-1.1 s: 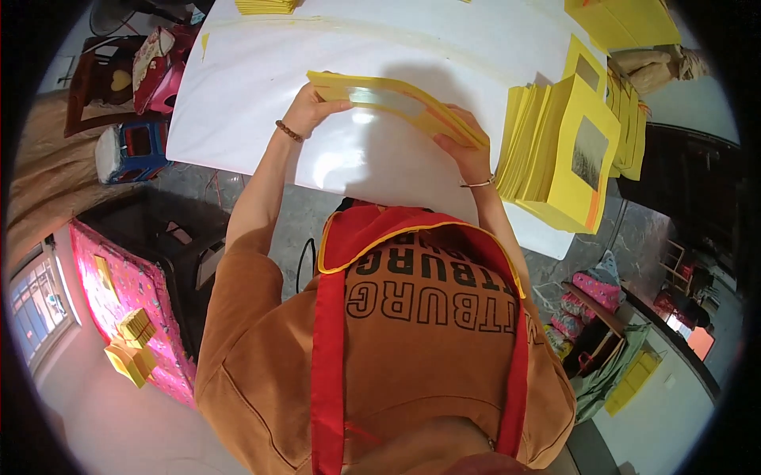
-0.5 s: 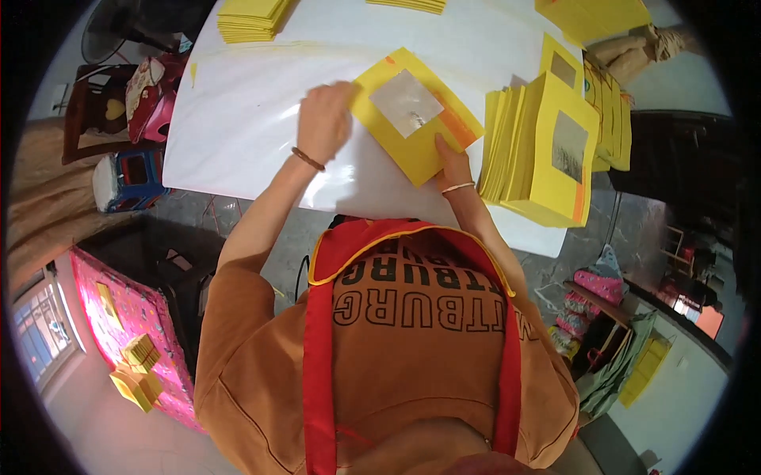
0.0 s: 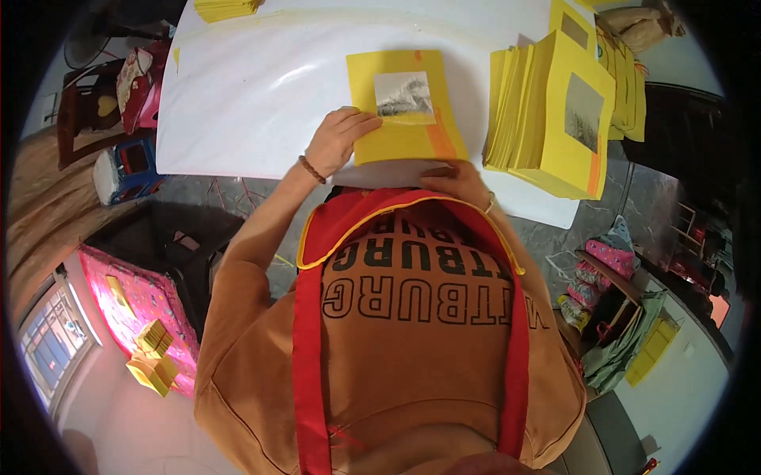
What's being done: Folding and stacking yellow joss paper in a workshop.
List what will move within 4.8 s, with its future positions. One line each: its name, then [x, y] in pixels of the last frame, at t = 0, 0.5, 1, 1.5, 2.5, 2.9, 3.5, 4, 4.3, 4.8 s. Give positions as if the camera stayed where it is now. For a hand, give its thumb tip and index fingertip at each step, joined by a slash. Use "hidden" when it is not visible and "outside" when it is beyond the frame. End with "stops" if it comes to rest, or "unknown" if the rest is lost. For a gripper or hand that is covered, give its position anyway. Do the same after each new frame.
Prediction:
yellow joss paper bundle with silver foil: [405, 107] [402, 114] [402, 105] [402, 104] [400, 100] [397, 100] [400, 107] [401, 102] outside outside
left hand: [363, 135]/[377, 121] [356, 139]/[363, 125] [360, 110]/[356, 109] [358, 105]/[352, 94] [413, 142]/[423, 111] [382, 108]/[386, 90] [386, 139]/[392, 101] [388, 117]/[405, 98] outside outside
right hand: [427, 177]/[424, 156] [432, 154]/[433, 149] [431, 127]/[438, 135] [429, 126]/[450, 112] [424, 123]/[447, 98] [378, 122]/[396, 92] [379, 132]/[392, 96] [450, 123]/[464, 104] [439, 123]/[455, 105] [430, 126]/[442, 107]

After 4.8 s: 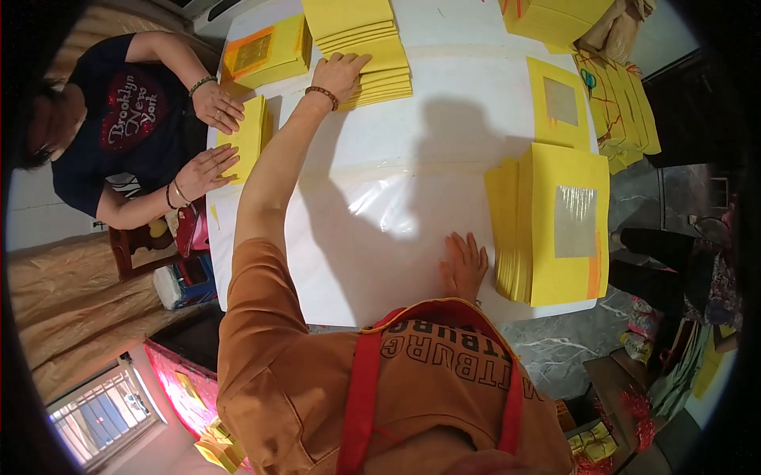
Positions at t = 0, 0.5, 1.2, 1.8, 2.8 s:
yellow joss paper bundle with silver foil: [366, 55] [362, 57] [384, 69] stops
left hand: [355, 76]/[367, 56] [368, 92]/[370, 59] [459, 98]/[462, 68] [552, 292]/[566, 267] [561, 255]/[554, 254]
right hand: [442, 262]/[450, 239] [438, 260]/[445, 238] [457, 321]/[445, 293] [615, 252]/[583, 243] [609, 254]/[590, 233]

